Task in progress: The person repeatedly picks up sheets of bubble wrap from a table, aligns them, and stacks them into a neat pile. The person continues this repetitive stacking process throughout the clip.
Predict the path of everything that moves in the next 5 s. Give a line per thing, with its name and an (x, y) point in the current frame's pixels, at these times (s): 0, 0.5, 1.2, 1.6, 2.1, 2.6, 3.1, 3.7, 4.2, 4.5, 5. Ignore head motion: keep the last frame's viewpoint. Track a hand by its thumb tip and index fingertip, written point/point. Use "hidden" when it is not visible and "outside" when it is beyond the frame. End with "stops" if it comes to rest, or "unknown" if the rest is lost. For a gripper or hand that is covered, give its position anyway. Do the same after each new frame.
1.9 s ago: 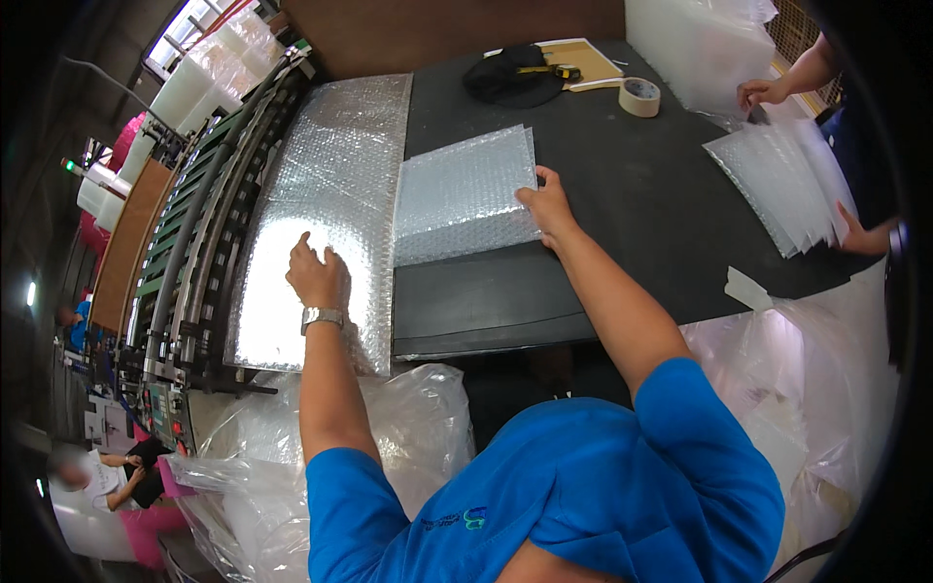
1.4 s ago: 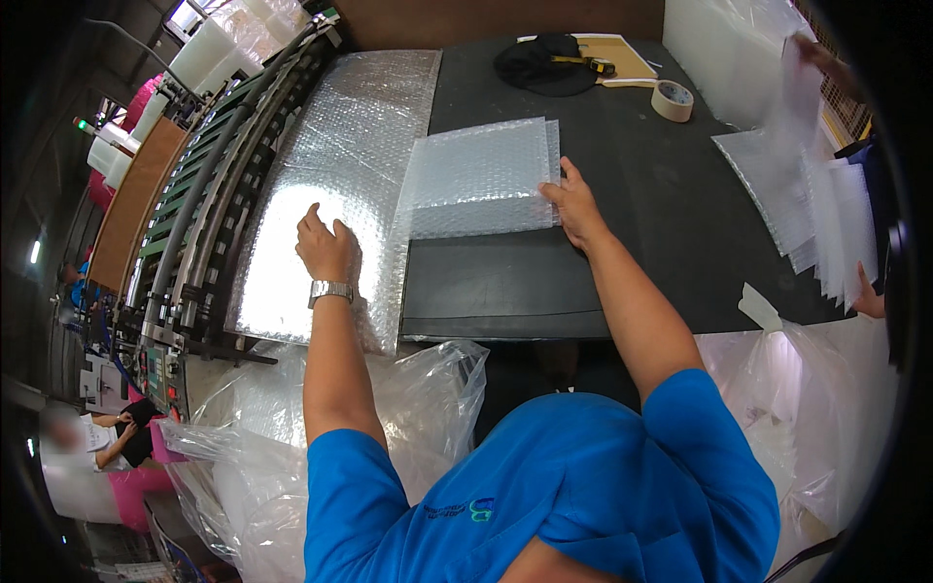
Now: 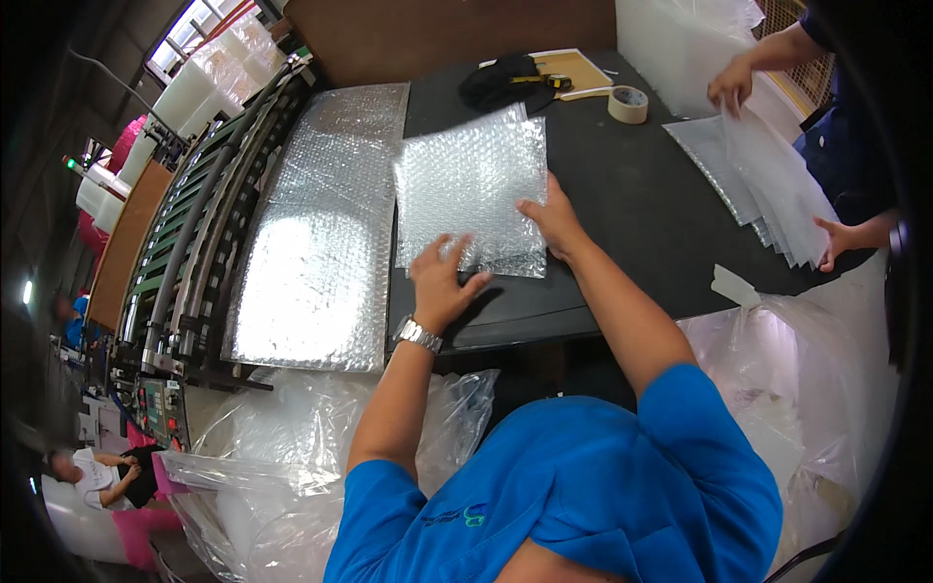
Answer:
stack of clear bubble wrap sheets: (471, 194) (500, 212) (536, 221) (522, 225) (498, 228) (507, 231) (481, 223) (504, 228) (500, 226) stops
left hand: (481, 272)/(451, 233) (454, 263)/(397, 237) (485, 280)/(477, 219) (449, 257)/(438, 226) (444, 277)/(449, 263) (442, 278)/(442, 259) (428, 281)/(426, 261) unknown
right hand: (518, 200)/(528, 168) (583, 234)/(592, 184) (596, 232)/(589, 213) (597, 226)/(609, 192) (608, 219)/(582, 177) (587, 203)/(574, 198) (623, 158)/(609, 192) (567, 143)/(579, 180) (553, 127)/(572, 160) (568, 132)/(584, 165) (569, 119)/(581, 145)

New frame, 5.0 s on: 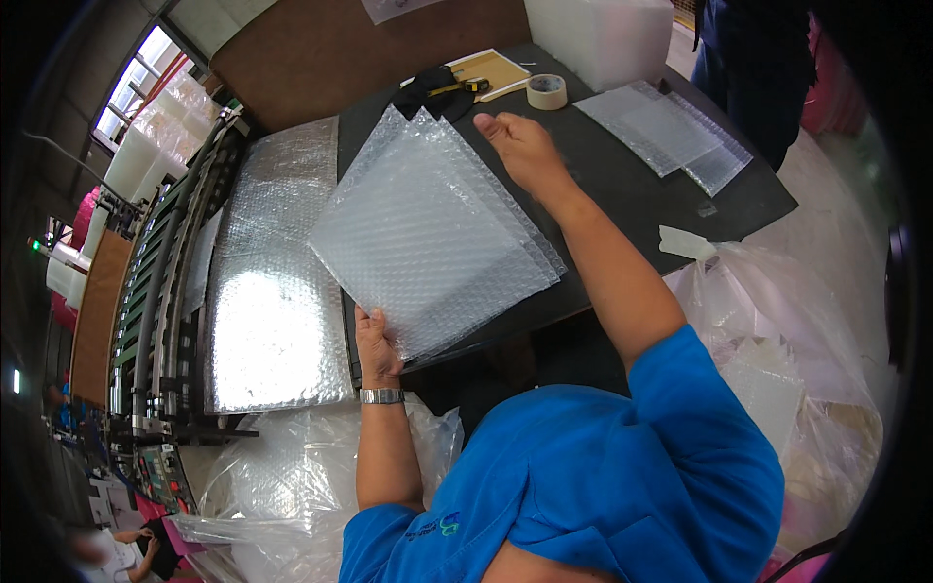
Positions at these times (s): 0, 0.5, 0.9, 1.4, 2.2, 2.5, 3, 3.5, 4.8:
stack of clear bubble wrap sheets: (431, 238) (431, 239) (433, 238) (434, 237) (435, 239) (454, 242) (667, 282) (753, 438) hidden
stack of clear bubble wrap sheets: (416, 204) (416, 204) (416, 204) (416, 204) (416, 204) (416, 204) (416, 204) (416, 204) (387, 200)
right hand: (477, 120)/(496, 142) (471, 108)/(480, 131) (470, 96)/(479, 118) (496, 96)/(489, 124) (547, 150)/(548, 145) (558, 189)/(555, 173) (751, 292)/(748, 257) (792, 429)/(799, 435) (423, 206)/(438, 187)

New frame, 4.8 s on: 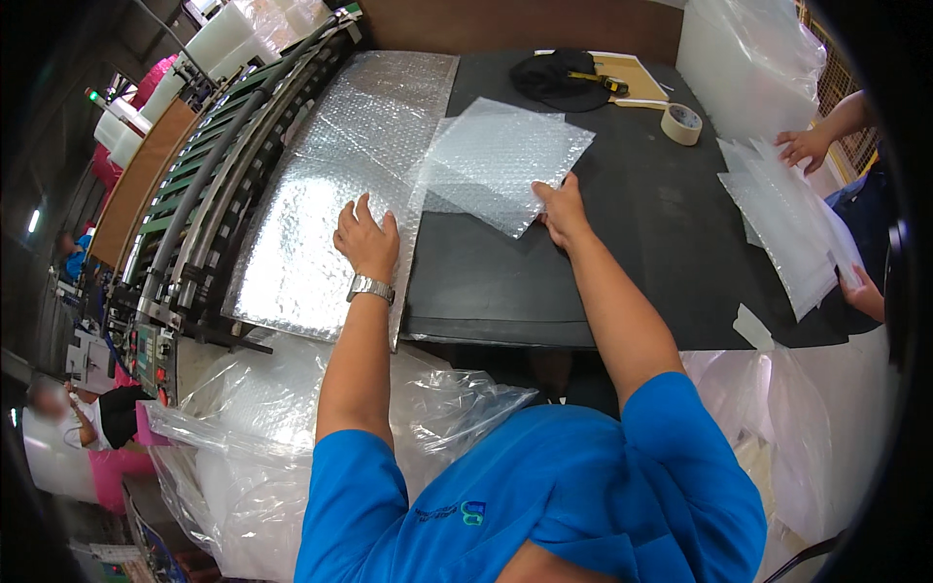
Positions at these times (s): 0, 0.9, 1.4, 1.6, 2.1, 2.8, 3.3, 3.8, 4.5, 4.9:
stack of clear bubble wrap sheets: (504, 163) (491, 176) (488, 175) (489, 178) (484, 183) (570, 202) (602, 210) (594, 208) (546, 205) (610, 237)
left hand: (389, 214)/(366, 195) (374, 219)/(355, 202) (366, 218)/(342, 210) (376, 211)/(347, 203) (504, 267)/(499, 243) (488, 240)/(467, 206) (491, 209)/(528, 187) (492, 203)/(517, 181) (473, 247)/(484, 246) (494, 263)/(490, 241)
right hand: (533, 183)/(551, 169) (530, 187)/(548, 168) (527, 189)/(546, 169) (526, 193)/(540, 170) (529, 201)/(538, 174) (628, 236)/(644, 176) (638, 223)/(629, 200) (633, 229)/(624, 211) (695, 188)/(629, 174) (664, 236)/(657, 199)

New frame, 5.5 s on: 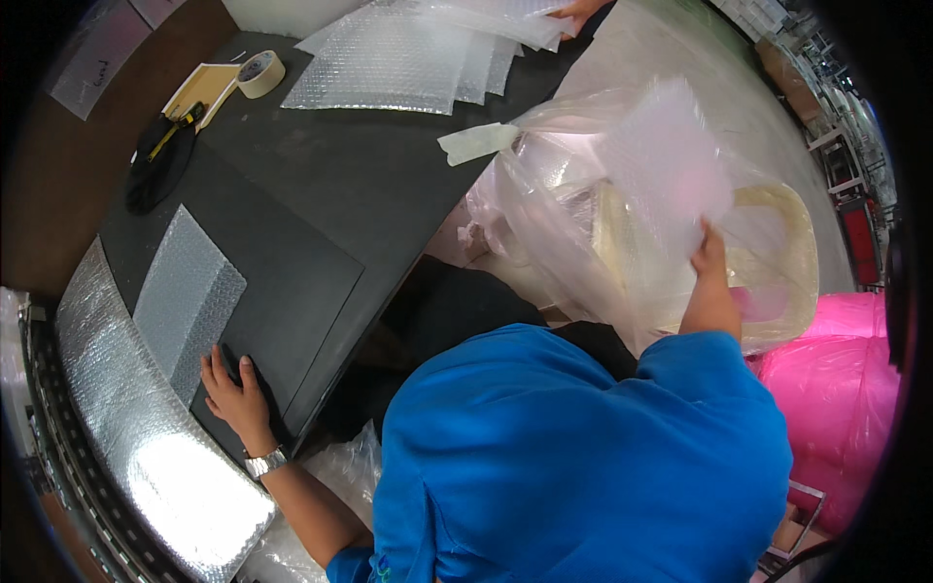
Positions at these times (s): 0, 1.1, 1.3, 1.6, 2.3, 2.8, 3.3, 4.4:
clear bubble wrap sheets: (187, 299) (174, 313) (177, 304) (174, 299) (180, 303) (179, 300) (192, 323) (627, 208)
left hand: (243, 357)/(214, 346) (253, 345)/(217, 341) (254, 343)/(222, 337) (254, 345)/(223, 339) (184, 398)/(159, 406) (240, 336)/(191, 337) (187, 401)/(166, 395) (242, 380)/(224, 372)
right hand: (698, 219)/(691, 213) (209, 276)/(216, 225) (217, 271)/(215, 248) (222, 273)/(215, 257) (225, 271)/(218, 256) (232, 284)/(218, 261) (251, 265)/(233, 227) (683, 221)/(692, 199)

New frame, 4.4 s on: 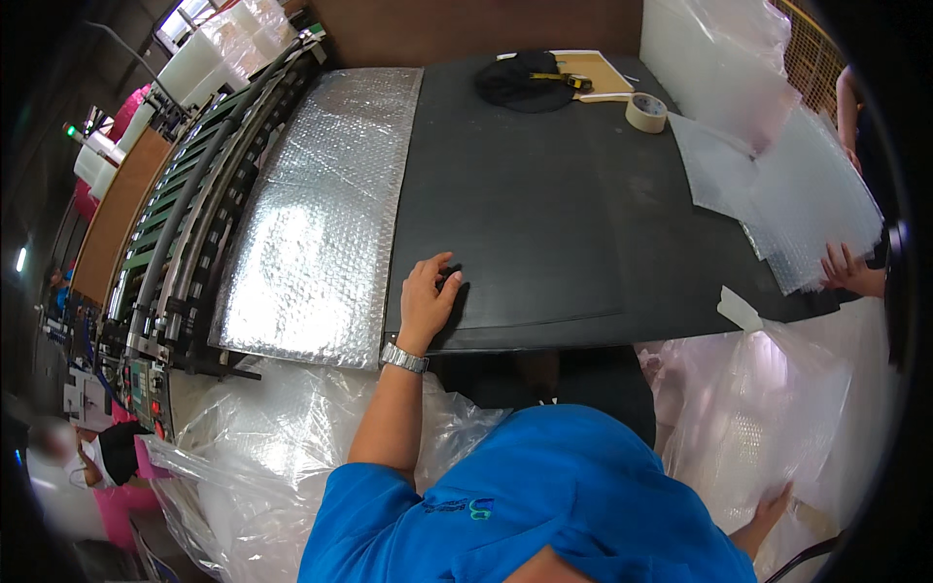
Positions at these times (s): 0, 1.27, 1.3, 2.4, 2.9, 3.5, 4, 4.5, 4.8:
clear bubble wrap sheets: hidden (424, 191) (424, 191) (462, 188) (463, 187) (463, 187) (469, 183) (456, 178) (452, 182)
left hand: (457, 275)/(449, 256) (408, 246)/(392, 225) (408, 247)/(392, 226) (394, 245)/(381, 225) (412, 252)/(401, 234) (403, 246)/(391, 229) (402, 237)/(381, 221) (441, 229)/(435, 209) (313, 239)/(299, 227)
right hand: (769, 489)/(788, 480) (481, 220)/(506, 194) (479, 220)/(504, 194) (513, 195)/(533, 161) (513, 175)/(529, 158) (520, 179)/(530, 162) (515, 182)/(523, 162) (507, 191)/(523, 163) (507, 195)/(523, 164)

